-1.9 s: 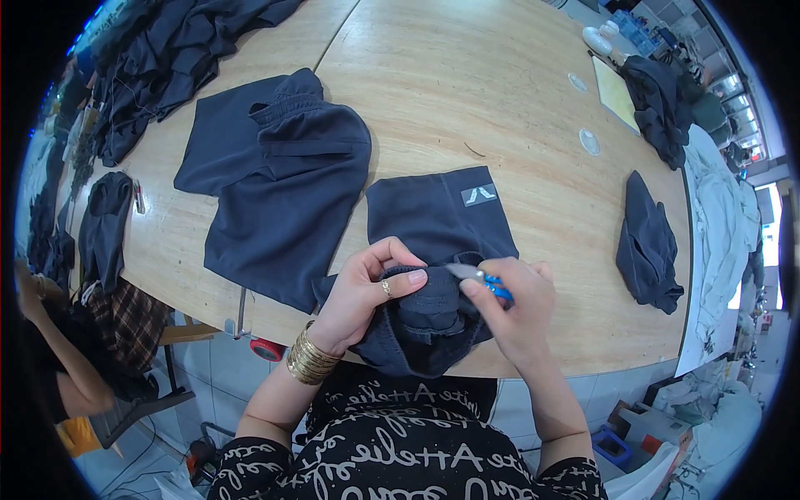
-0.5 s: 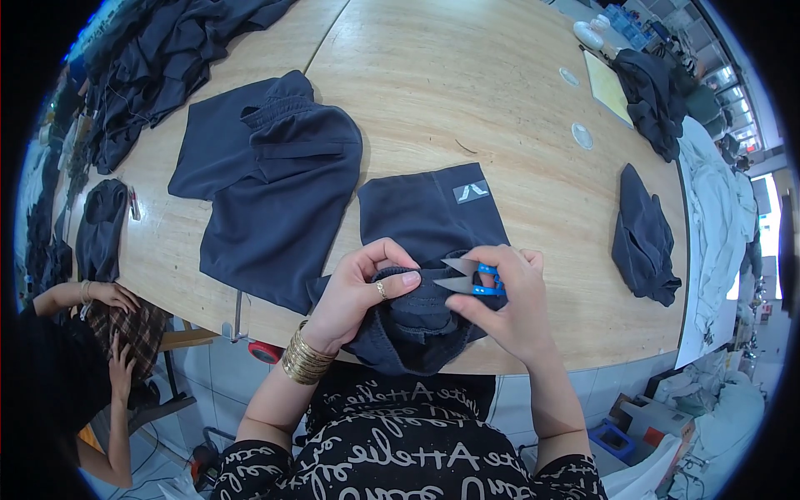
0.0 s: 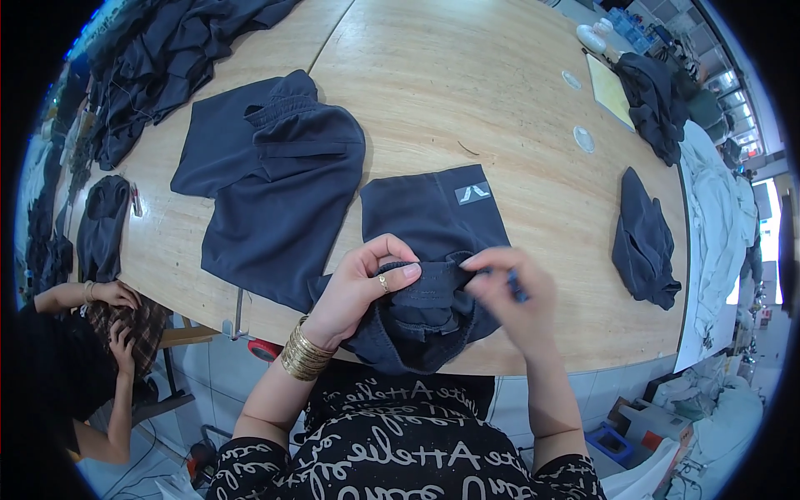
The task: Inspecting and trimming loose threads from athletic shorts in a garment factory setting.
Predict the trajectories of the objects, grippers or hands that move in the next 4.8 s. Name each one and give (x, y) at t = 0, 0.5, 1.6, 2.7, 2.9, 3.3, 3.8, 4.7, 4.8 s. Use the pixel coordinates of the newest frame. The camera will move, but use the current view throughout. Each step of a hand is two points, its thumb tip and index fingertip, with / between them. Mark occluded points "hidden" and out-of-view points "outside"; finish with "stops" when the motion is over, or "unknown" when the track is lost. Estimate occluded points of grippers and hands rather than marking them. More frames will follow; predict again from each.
blue-handled thread snips: (512, 285) (472, 279) (479, 275) (518, 276) (563, 247) (572, 263) (634, 228) (508, 267) (498, 292)
dark navy shorts with logo: (425, 265) (427, 266) (420, 266) (429, 289) (426, 280) (451, 285) (455, 246) (405, 187) (406, 197)
left hand: (418, 272)/(416, 266) (417, 268)/(414, 261) (415, 273)/(403, 252) (432, 278)/(433, 247) (405, 245)/(410, 213) (412, 256)/(429, 219) (371, 165)/(422, 120) (339, 256)/(347, 231) (343, 280)/(351, 253)
right hand: (473, 282)/(477, 269) (455, 295)/(474, 269) (450, 295)/(473, 265) (486, 301)/(496, 281) (516, 264)/(525, 250) (526, 277)/(533, 273) (602, 199)/(618, 197) (501, 266)/(499, 248) (501, 292)/(494, 279)

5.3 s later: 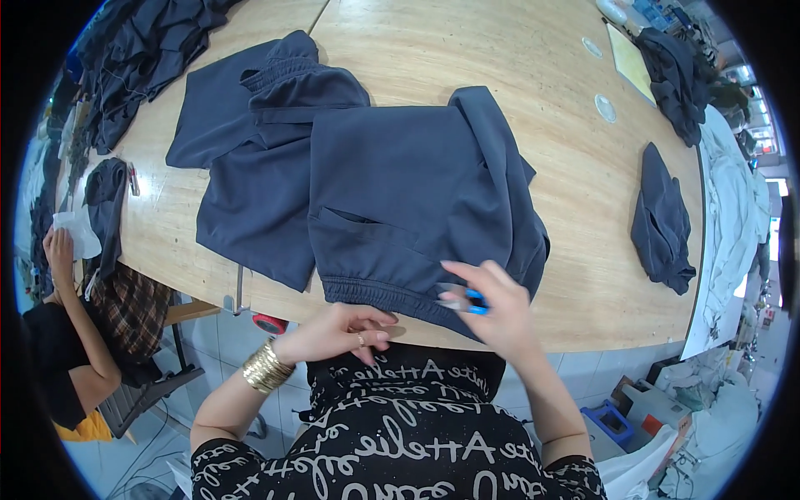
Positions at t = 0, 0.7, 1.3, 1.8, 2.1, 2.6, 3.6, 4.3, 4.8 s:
blue-handled thread snips: (468, 300) (512, 268) (478, 309) (634, 124) (650, 233) (607, 266) (733, 154) (598, 216) (578, 217)
dark navy shorts with logo: (422, 212) (423, 211) (425, 224) (448, 183) (485, 69) (445, 178) (596, 135) (661, 194) (661, 194)
left hand: (384, 336)/(387, 331) (420, 298)/(429, 281) (400, 358)/(413, 349) (327, 109)/(317, 92) (287, 152)/(276, 135) (328, 222)/(325, 212) (315, 222)/(311, 216) (324, 216)/(321, 209) (329, 211)/(326, 205)
right hand: (456, 293)/(455, 267) (471, 268)/(477, 269) (469, 296)/(471, 289) (602, 112)/(608, 118) (625, 217)/(633, 222) (592, 257)/(592, 253) (719, 131)/(719, 135) (592, 205)/(594, 208) (573, 210)/(576, 211)

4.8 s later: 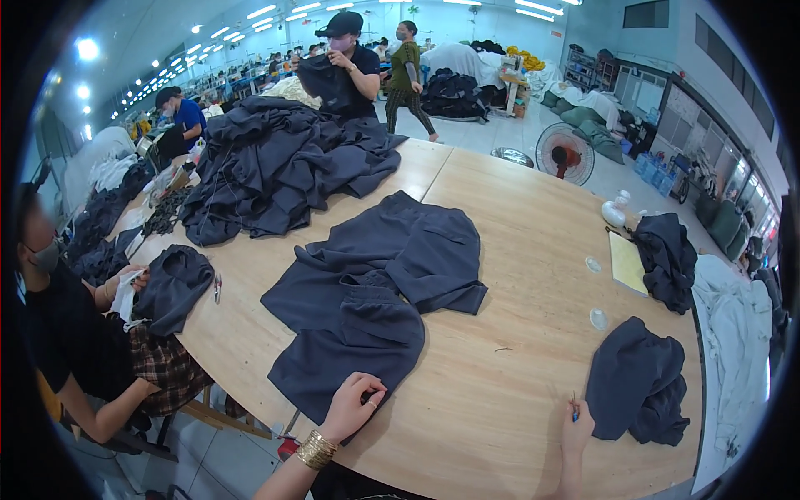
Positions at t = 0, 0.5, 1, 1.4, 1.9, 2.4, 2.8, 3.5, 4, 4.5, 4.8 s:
blue-handled thread snips: (574, 411) (594, 413) (597, 423) (588, 418) (536, 375) (679, 382) (691, 448) (609, 427) (567, 412) (582, 425) (577, 430)
dark navy shorts: (348, 340) (348, 340) (348, 340) (345, 345) (375, 406) (502, 452) (480, 471) (502, 454) (475, 377) (469, 369) (472, 369)
left hand: (381, 395)/(380, 390) (379, 396)/(378, 394) (344, 355)/(343, 350) (382, 304)/(377, 288) (471, 391)/(473, 376) (414, 414)/(397, 383) (354, 442)/(325, 402) (405, 389)/(389, 363) (386, 395)/(397, 380) (455, 457)/(466, 440) (448, 463)/(455, 452)
right hand: (569, 407)/(573, 407) (591, 410)/(598, 400) (594, 418)/(598, 412) (585, 411)/(587, 409) (503, 394)/(505, 369) (650, 402)/(664, 388) (658, 472)/(674, 447) (640, 392)/(652, 372) (557, 409)/(563, 403) (571, 424)/(584, 415) (566, 432)/(575, 427)

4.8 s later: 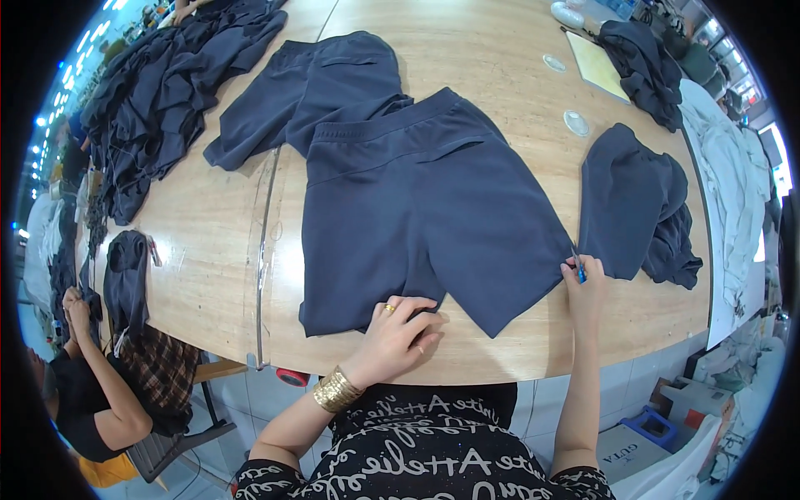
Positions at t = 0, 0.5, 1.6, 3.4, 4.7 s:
blue-handled thread snips: (579, 265) (538, 265) (453, 306) (459, 311) (524, 294)
dark navy shorts: (428, 206) (428, 213) (438, 284) stops
left hand: (433, 333)/(437, 318) (371, 110)/(370, 105) (398, 285)/(385, 271) (405, 293)/(393, 283) (428, 325)/(417, 332)
right hand: (566, 267)/(575, 261) (527, 262)/(533, 252) (443, 307)/(431, 322) (450, 317)/(448, 331) (492, 288)/(494, 284)

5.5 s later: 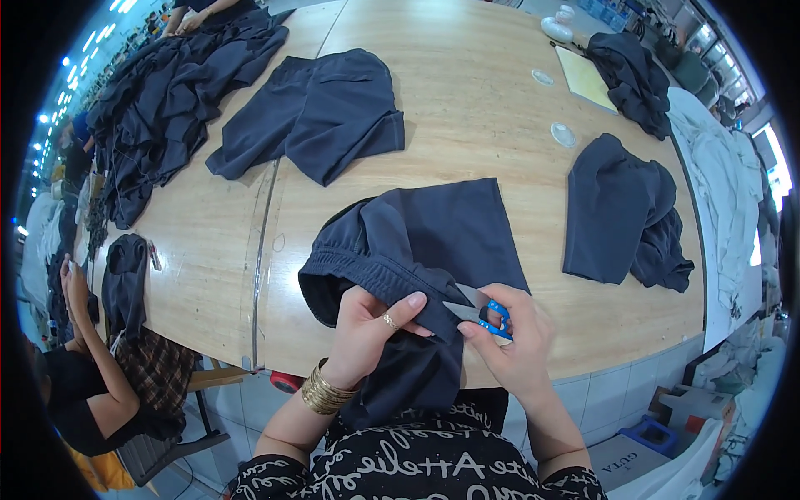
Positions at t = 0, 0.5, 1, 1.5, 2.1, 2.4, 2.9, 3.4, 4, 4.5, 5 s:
blue-handled thread snips: (482, 314) (481, 317) (478, 318) (479, 318) (477, 316) (476, 316) (478, 312) (500, 300) (477, 328) stops
left hand: (418, 298)/(427, 284) (417, 294)/(433, 290) (417, 295)/(439, 295) (419, 294)/(438, 298) (422, 295)/(438, 293) (421, 297)/(434, 295) (424, 297)/(436, 292) (419, 305)/(433, 291) (418, 300)/(425, 297) (421, 305)/(431, 298) (427, 318)/(432, 296)
right hand: (459, 322)/(482, 293) (464, 323)/(481, 306) (464, 323)/(481, 306) (464, 324)/(481, 305) (466, 319)/(481, 303) (461, 322)/(479, 304) (461, 318)/(480, 299) (478, 308)/(495, 290) (459, 331)/(477, 314) (467, 334)/(485, 317) (473, 332)/(487, 317)

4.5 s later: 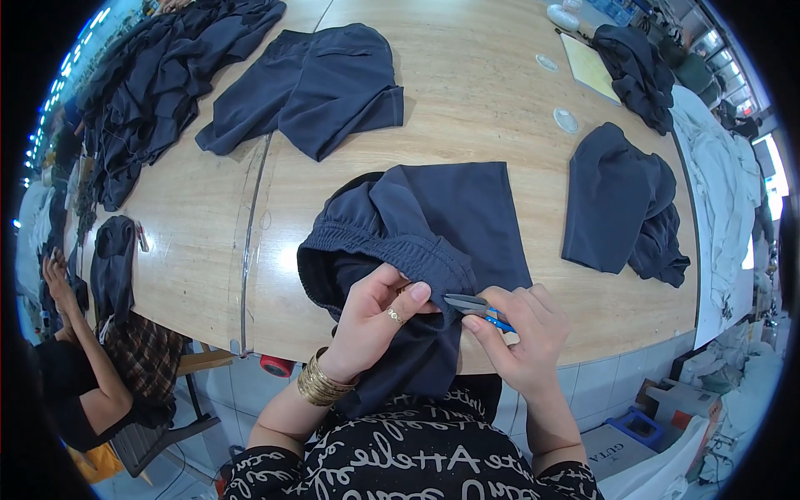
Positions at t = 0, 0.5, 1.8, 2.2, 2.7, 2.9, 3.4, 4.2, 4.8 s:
blue-handled thread snips: (482, 310) (480, 308) (480, 309) (477, 310) (485, 299) (499, 317) (471, 297) (517, 268) (626, 157)
dark navy shorts: (412, 262) (413, 264) (413, 267) (413, 268) (412, 268) (412, 266) (404, 269) (404, 266) (419, 322)
left hand: (420, 286)/(429, 279) (426, 300)/(431, 277) (415, 292)/(429, 301) (415, 294)/(427, 308) (409, 291)/(427, 302) (407, 291)/(430, 298) (406, 284)/(420, 296) (379, 260)/(399, 240) (303, 188)/(330, 162)
right hand: (467, 318)/(487, 300) (473, 316)/(489, 300) (468, 321)/(486, 300) (463, 325)/(481, 303) (464, 314)/(479, 292) (440, 333)/(461, 287) (449, 317)/(477, 292) (472, 274)/(491, 255) (581, 226)/(582, 191)

